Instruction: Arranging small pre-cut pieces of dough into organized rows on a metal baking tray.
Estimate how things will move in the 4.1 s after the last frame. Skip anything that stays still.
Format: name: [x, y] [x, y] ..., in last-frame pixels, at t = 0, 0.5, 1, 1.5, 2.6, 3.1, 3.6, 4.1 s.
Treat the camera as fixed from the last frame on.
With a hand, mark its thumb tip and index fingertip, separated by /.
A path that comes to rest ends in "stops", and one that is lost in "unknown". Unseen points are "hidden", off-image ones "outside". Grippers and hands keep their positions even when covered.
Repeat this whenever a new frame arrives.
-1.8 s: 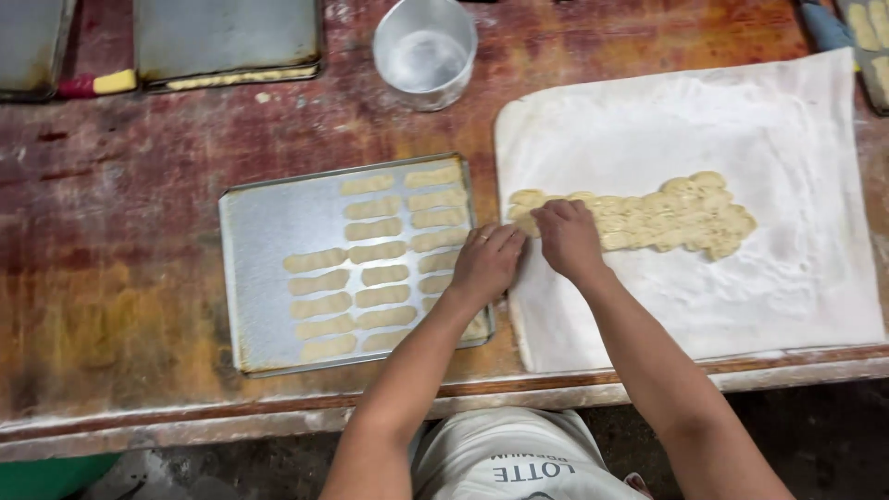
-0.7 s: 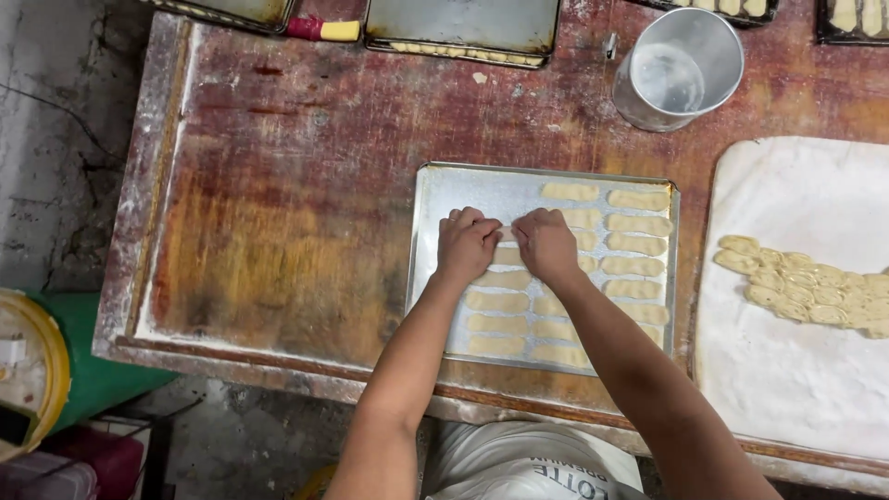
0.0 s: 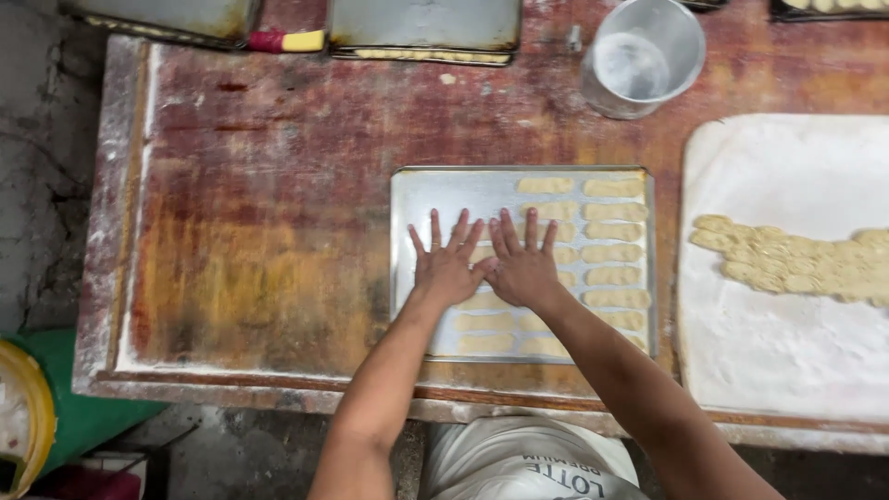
oblong dough piece: hidden [698, 223] [672, 249] [480, 207] [490, 214] stops
oblong dough piece: hidden hidden hidden hidden hidden [713, 226] [538, 213] [488, 182]
left hand: [496, 259]/[479, 224] [710, 246]/[710, 237] [663, 257]/[664, 251] [473, 207]/[475, 200] [653, 237]/[651, 212] [703, 233]/[698, 231] [552, 219]/[550, 198] [478, 187]/[480, 177]
right hand: [480, 266]/[492, 225] [702, 231]/[699, 221] [708, 251]/[701, 216] [491, 204]/[492, 197] [653, 246]/[674, 208] [725, 244]/[722, 235] [559, 213]/[555, 202] [494, 192]/[495, 176]

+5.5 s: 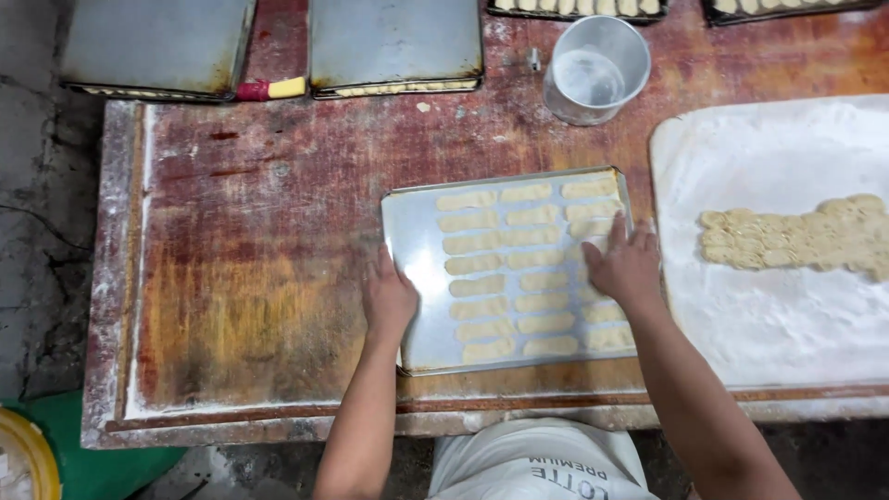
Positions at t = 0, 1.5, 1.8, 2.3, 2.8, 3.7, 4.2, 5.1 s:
metal baking tray: [511, 272] [523, 294] stops
oblong dough piece: hidden [671, 277] [558, 271] [423, 219] [423, 233] [416, 221] stops
oblong dough piece: hidden hidden hidden hidden hidden hidden [710, 235] [474, 260]
left hand: [399, 276]/[381, 245] [670, 282]/[669, 274] [560, 278]/[555, 263] [420, 226]/[419, 219] [432, 254]/[418, 221] [440, 250]/[425, 220] [711, 253]/[717, 240] [475, 271]/[472, 257]
right hand: [582, 248]/[621, 215] [726, 253]/[719, 238] [571, 277]/[565, 266] [431, 220]/[438, 220] [427, 264]/[428, 225] [491, 290]/[494, 246] [715, 243]/[713, 228] [477, 269]/[475, 252]

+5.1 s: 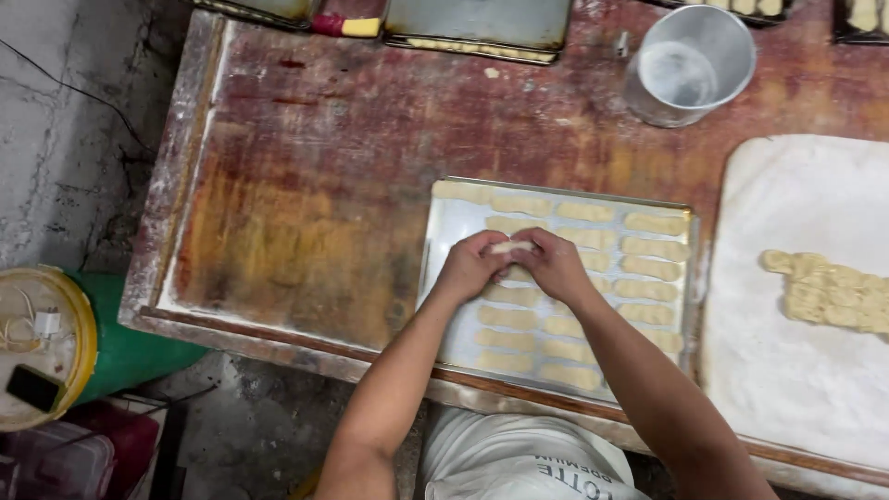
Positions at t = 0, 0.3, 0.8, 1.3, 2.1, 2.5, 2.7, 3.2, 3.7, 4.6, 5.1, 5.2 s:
oblong dough piece: [511, 246] [465, 216] [457, 215] stops
oblong dough piece: hidden hidden hidden hidden [757, 274] [658, 265] [539, 255] [453, 240] [449, 239] stops
left hand: [509, 257]/[509, 242] [460, 219]/[461, 210] [462, 245]/[457, 208] [470, 245]/[459, 203] [755, 280]/[756, 275] [650, 261]/[654, 262] [541, 265]/[543, 251] [444, 243]/[442, 237] [454, 271]/[446, 232] [627, 280]/[627, 262] [771, 321]/[780, 311] [762, 323]/[762, 319]
right hand: [512, 255]/[514, 238] [461, 217]/[465, 210] [453, 253]/[463, 215] [489, 262]/[520, 220] [790, 284]/[781, 270] [699, 263]/[693, 236] [552, 262]/[548, 248] [461, 242]/[463, 237] [451, 280]/[457, 233] [640, 295]/[652, 305] [798, 318]/[797, 320] [799, 319]/[798, 320]

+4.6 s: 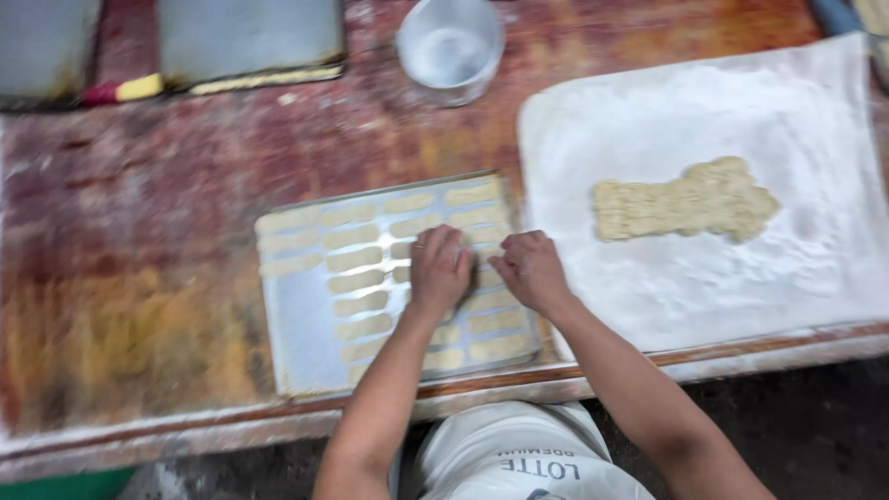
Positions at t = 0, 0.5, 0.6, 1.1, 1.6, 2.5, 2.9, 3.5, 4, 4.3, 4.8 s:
oblong dough piece: hidden [609, 235] [600, 244] [470, 278] [310, 285] [300, 290] stops
oblong dough piece: hidden hidden hidden hidden hidden hidden hidden [612, 220] [542, 265] [394, 292] [308, 307]
left hand: [469, 251]/[463, 235] [606, 246]/[609, 236] [598, 251]/[599, 247] [468, 277]/[471, 271] [297, 289]/[297, 280] [297, 319]/[286, 283] [348, 303]/[320, 274] [611, 233]/[615, 225] [537, 264]/[539, 262] [390, 301]/[387, 282] [287, 311]/[288, 306]
right hand: [492, 261]/[505, 266] [627, 236]/[628, 238] [627, 237]/[628, 238] [474, 280]/[467, 263] [311, 286]/[317, 279] [300, 326]/[311, 283] [405, 329]/[404, 282] [626, 232]/[620, 222] [560, 254]/[546, 236] [397, 299]/[393, 284] [309, 309]/[312, 302]

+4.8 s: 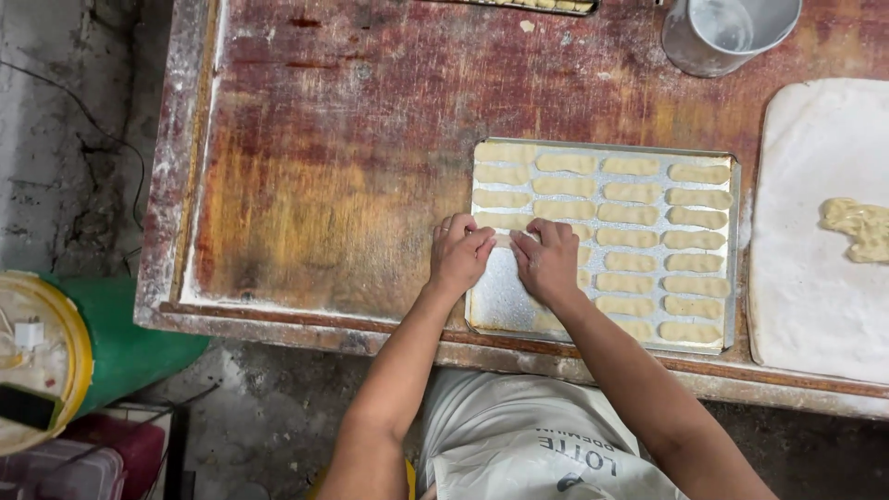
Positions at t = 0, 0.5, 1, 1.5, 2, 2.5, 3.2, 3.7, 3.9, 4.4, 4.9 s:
oblong dough piece: hidden hidden hidden [823, 220] [755, 277] [674, 262] [495, 258] stops
left hand: [492, 239]/[491, 234] [504, 273]/[493, 233] [562, 264]/[544, 228] [824, 235]/[829, 226] [773, 281]/[765, 280] [690, 273]/[682, 257] [486, 261]/[484, 256] [500, 299]/[487, 256] [501, 296]/[487, 252] [773, 263]/[769, 229] [807, 231]/[799, 229]
right hand: [514, 242]/[515, 237] [495, 275]/[510, 236] [573, 293]/[580, 246] [847, 229]/[846, 214] [853, 227]/[848, 218] [696, 270]/[694, 255] [504, 261]/[507, 255] [488, 294]/[502, 256] [493, 298]/[512, 250] [761, 263]/[769, 247] [835, 230]/[831, 225]

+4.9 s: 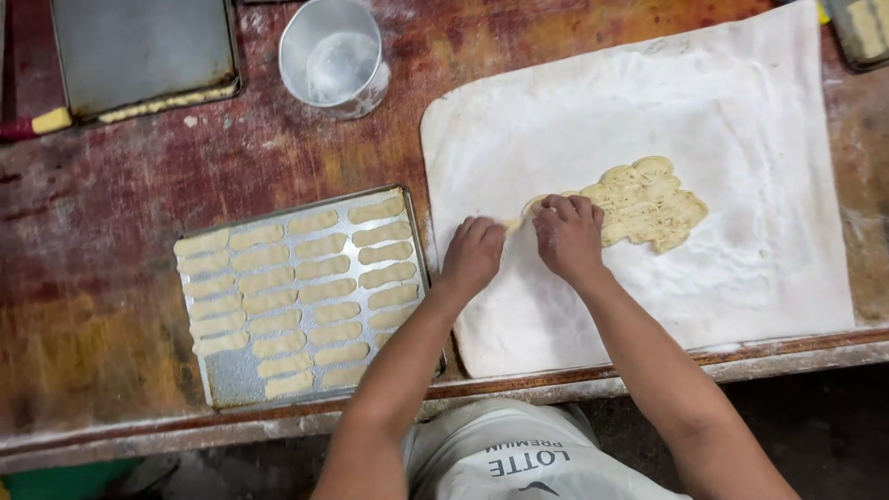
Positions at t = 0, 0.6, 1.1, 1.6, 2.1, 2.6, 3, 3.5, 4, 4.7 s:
oblong dough piece: [511, 222] [431, 310] [222, 360] [209, 368] [218, 367] [223, 365] [227, 357] stops
oblong dough piece: hidden hidden hidden hidden hidden hidden hidden hidden [536, 284] [310, 335]
left hand: [503, 235]/[500, 233] [432, 302]/[437, 295] [223, 359]/[223, 350] [212, 377]/[207, 353] [214, 404]/[213, 360] [224, 403]/[218, 359] [211, 384]/[188, 350] [529, 286]/[531, 265] [531, 290]/[529, 287] [317, 334]/[315, 316]
right hand: [538, 223]/[539, 217] [436, 319]/[430, 302] [241, 353]/[242, 344] [214, 385]/[230, 348] [226, 399]/[235, 354] [224, 399]/[228, 357] [249, 378]/[264, 331] [556, 274]/[565, 253] [583, 250]/[572, 239] [309, 341]/[308, 326]

